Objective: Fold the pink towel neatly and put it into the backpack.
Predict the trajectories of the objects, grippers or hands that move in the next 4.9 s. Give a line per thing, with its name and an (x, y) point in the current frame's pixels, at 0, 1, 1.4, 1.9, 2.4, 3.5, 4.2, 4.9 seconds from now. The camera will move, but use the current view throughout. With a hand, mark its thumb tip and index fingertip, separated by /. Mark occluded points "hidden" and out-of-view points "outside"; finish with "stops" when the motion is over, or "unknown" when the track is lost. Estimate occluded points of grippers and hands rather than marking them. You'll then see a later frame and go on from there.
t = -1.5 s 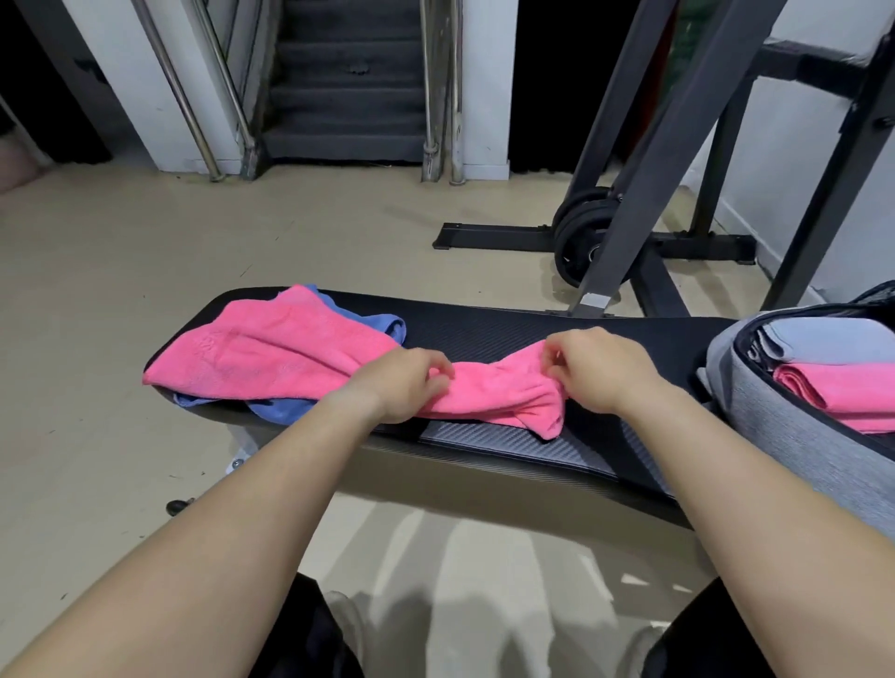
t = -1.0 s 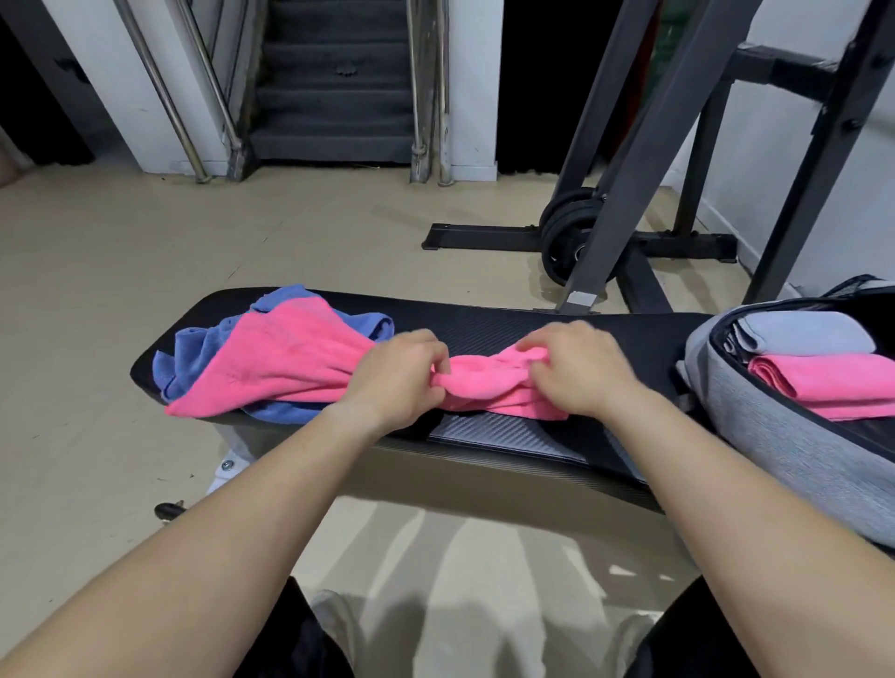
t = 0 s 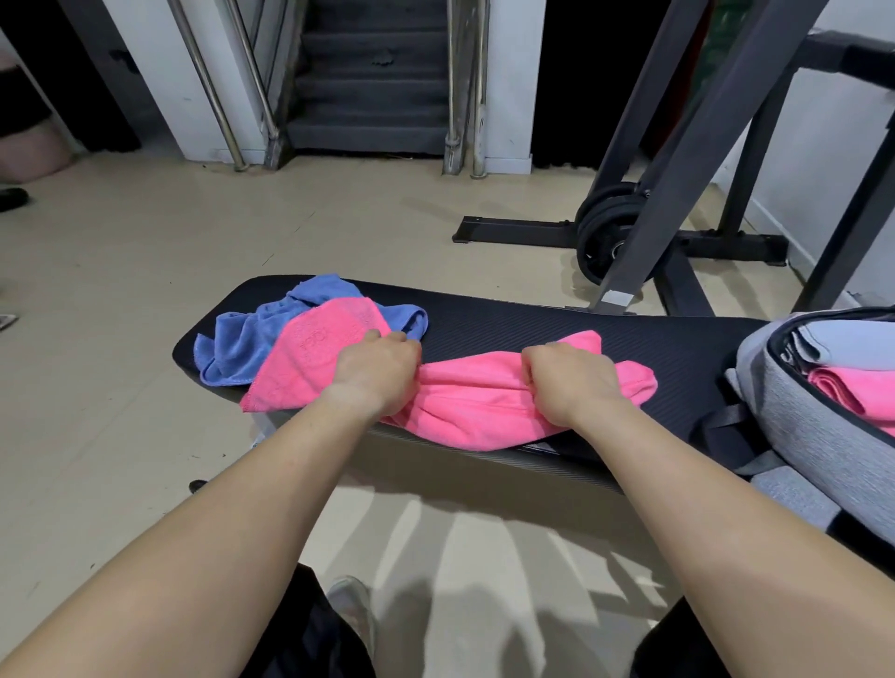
pink towel: (447, 396) (495, 387) (425, 390) (486, 362) (507, 392) (490, 350) (509, 373) (504, 384)
left hand: (416, 371)/(412, 357) (368, 307)/(392, 300) (407, 337)/(408, 323) (452, 285)/(451, 291) (519, 365)/(537, 345) (399, 289)/(397, 296) (521, 331)/(524, 340) (495, 339)/(513, 342)
right hand: (553, 377)/(531, 376) (400, 386)/(409, 383) (434, 343)/(428, 345) (531, 364)/(523, 351) (526, 381)/(550, 369) (605, 349)/(632, 347) (584, 346)/(597, 341) (600, 331)/(589, 337)

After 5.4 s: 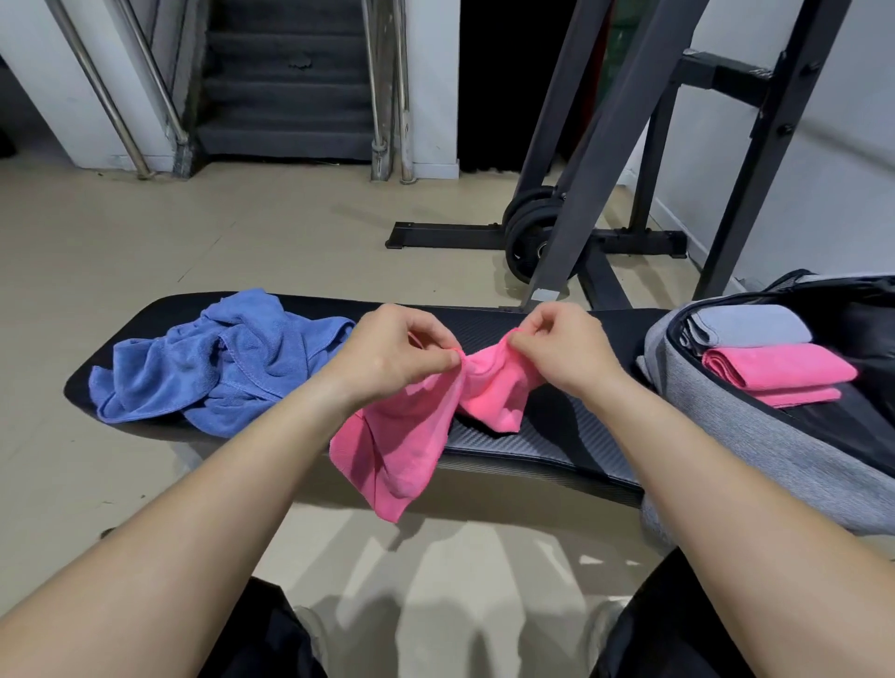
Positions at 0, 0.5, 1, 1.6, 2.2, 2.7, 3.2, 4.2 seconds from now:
pink towel: (434, 398) (441, 423) (444, 421) (443, 416) (445, 410) (435, 376) (416, 344) (432, 353)
left hand: (455, 359)/(457, 357) (493, 354)/(484, 358) (485, 336)/(479, 350) (484, 335)/(485, 344) (453, 354)/(450, 341) (397, 319)/(398, 323) (330, 322)/(335, 314) (334, 331)/(341, 315)
right hand: (515, 337)/(519, 344) (491, 347)/(492, 356) (495, 344)/(496, 347) (484, 354)/(490, 348) (485, 340)/(488, 342) (472, 252)/(475, 257) (468, 217)/(470, 220) (544, 256)/(546, 262)

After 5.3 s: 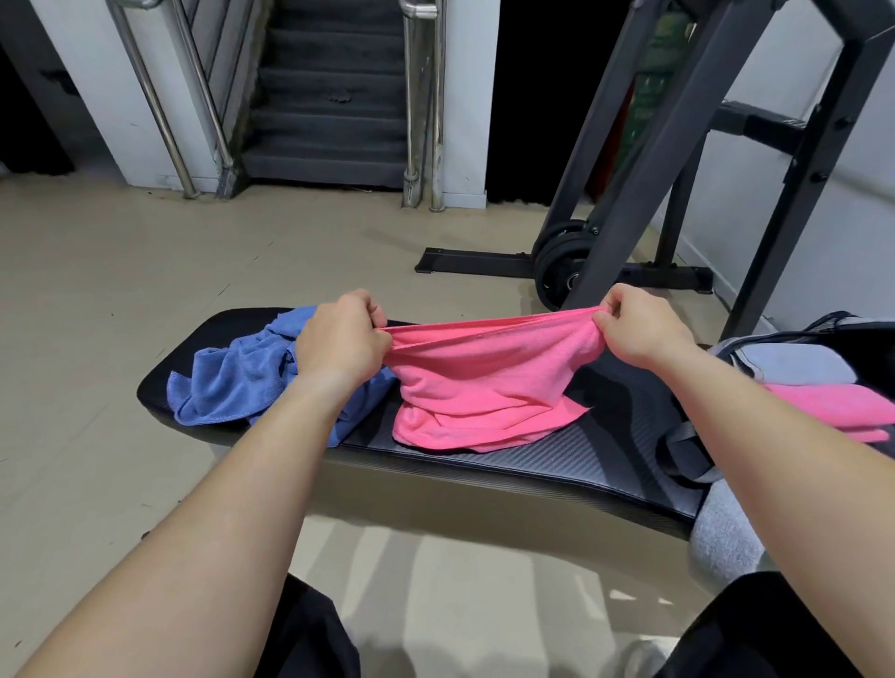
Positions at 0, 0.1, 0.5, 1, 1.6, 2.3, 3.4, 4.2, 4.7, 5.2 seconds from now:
pink towel: (487, 377) (489, 381) (491, 384) (491, 380) (532, 290) (551, 374) (519, 404) stops
left hand: (370, 335)/(377, 330) (376, 343)/(386, 342) (394, 353)/(407, 352) (407, 344)/(397, 347) (392, 157)/(396, 180) (411, 207)/(401, 222) (425, 333)/(418, 374) (432, 401)/(427, 392) (416, 411)/(389, 398) (418, 379)/(409, 362)
right hand: (598, 310)/(603, 319) (599, 309)/(604, 319) (605, 321)/(613, 330) (613, 317)/(612, 327) (713, 168)/(697, 178) (698, 228)/(696, 247) (621, 352)/(625, 366) (612, 420)/(604, 379) (596, 430)/(639, 395) (619, 419)/(631, 386)

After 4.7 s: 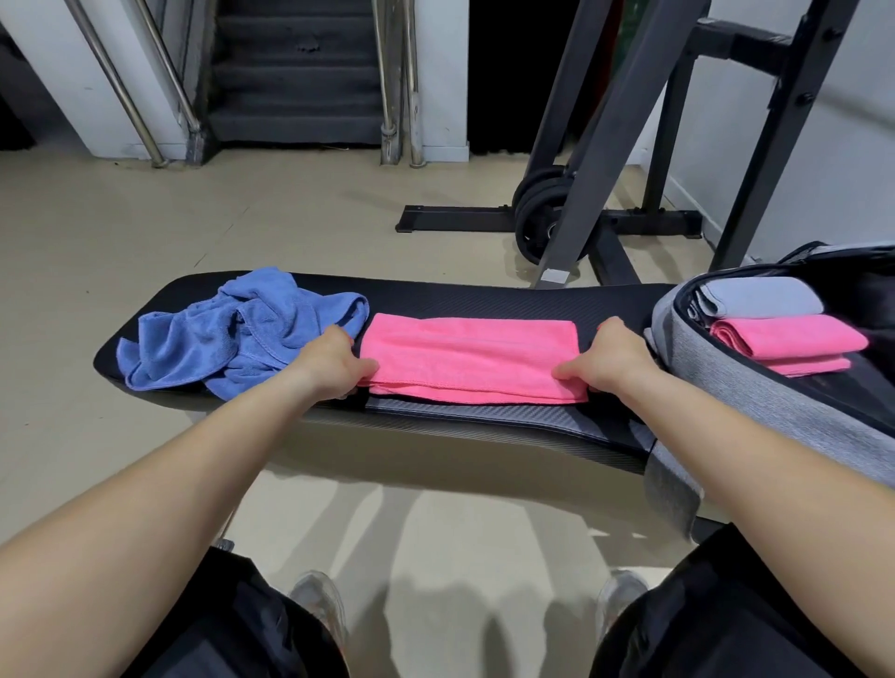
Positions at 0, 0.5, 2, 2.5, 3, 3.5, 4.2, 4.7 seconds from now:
pink towel: (473, 359) (476, 357) (469, 358) (467, 352) (443, 345) stops
left hand: (374, 365)/(347, 354) (370, 332)/(360, 315) (390, 360)/(381, 329) (369, 381)/(363, 341) (319, 368)/(325, 335) (330, 368)/(334, 345) (347, 377)/(324, 350) (335, 375)/(325, 376)
right hand: (555, 374)/(600, 337) (577, 362)/(592, 329) (477, 408)/(475, 370) (432, 408)/(423, 375) (412, 410)/(404, 361) (414, 408)/(397, 362) (418, 412)/(395, 368) (431, 412)/(411, 372)

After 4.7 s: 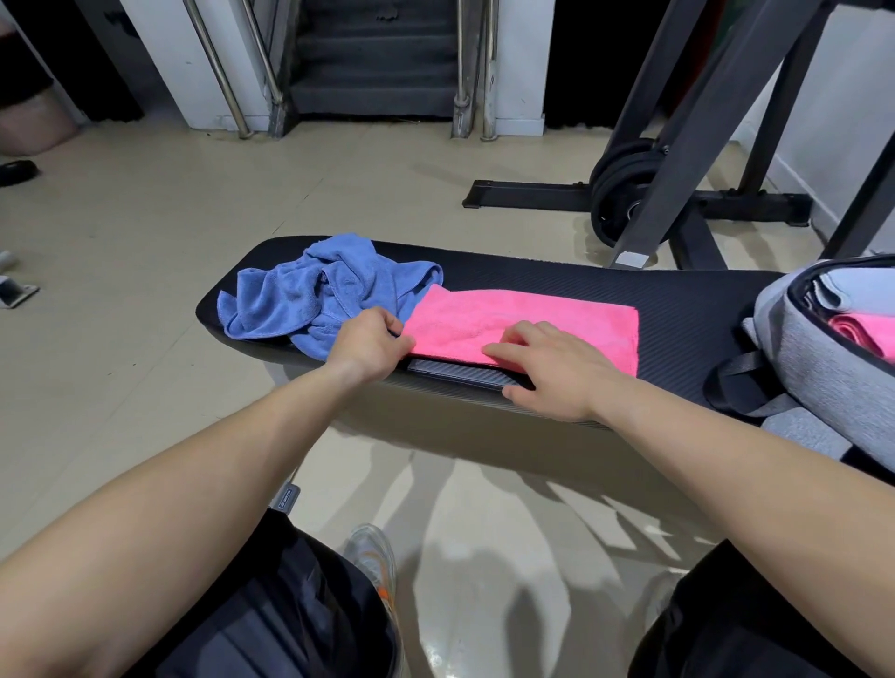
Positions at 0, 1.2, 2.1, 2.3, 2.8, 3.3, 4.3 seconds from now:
pink towel: (520, 322) (534, 332) (547, 322) (550, 298) (548, 351) (542, 333) (552, 318)
left hand: (409, 340)/(399, 340) (423, 288)/(421, 284) (439, 254)/(434, 262) (425, 236)/(423, 247) (459, 283)/(446, 286) (468, 273)/(445, 280) (548, 237)/(529, 250)
right hand: (503, 385)/(484, 344) (640, 357)/(631, 329) (669, 283)/(662, 294) (686, 251)/(694, 290) (636, 293)/(649, 309) (530, 321)/(537, 287) (517, 346)/(524, 301)

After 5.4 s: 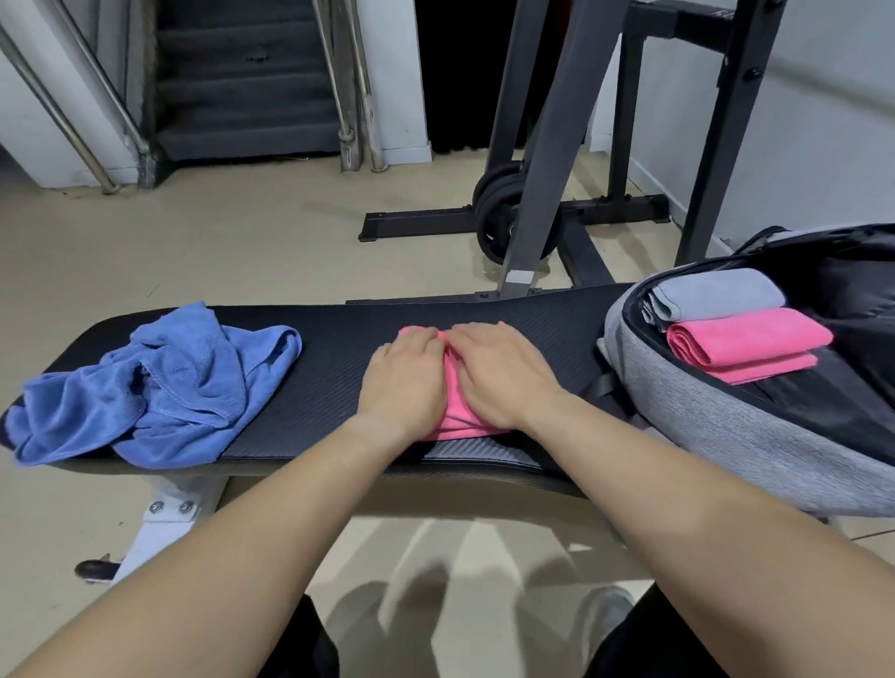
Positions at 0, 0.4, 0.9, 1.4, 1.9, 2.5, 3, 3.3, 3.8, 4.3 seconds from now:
pink towel: (454, 387) (448, 385) (419, 412) (423, 402) (417, 379) (409, 386) (403, 396) (418, 395) stops
left hand: (437, 359)/(440, 340) (448, 389)/(435, 347) (394, 373)/(376, 374) (395, 376)/(389, 352) (376, 351)/(370, 342) (353, 390)/(361, 374) (380, 406)/(361, 412) (399, 351)/(394, 358) (398, 367)/(396, 353) (398, 379)/(394, 348)
right hand: (460, 356)/(447, 330) (453, 379)/(452, 335) (427, 375)/(425, 328) (436, 387)/(456, 368) (452, 355)/(455, 346) (466, 373)/(463, 362) (411, 385)/(461, 387) (412, 392)/(443, 376) (419, 373)/(425, 349) (418, 381)/(423, 347)

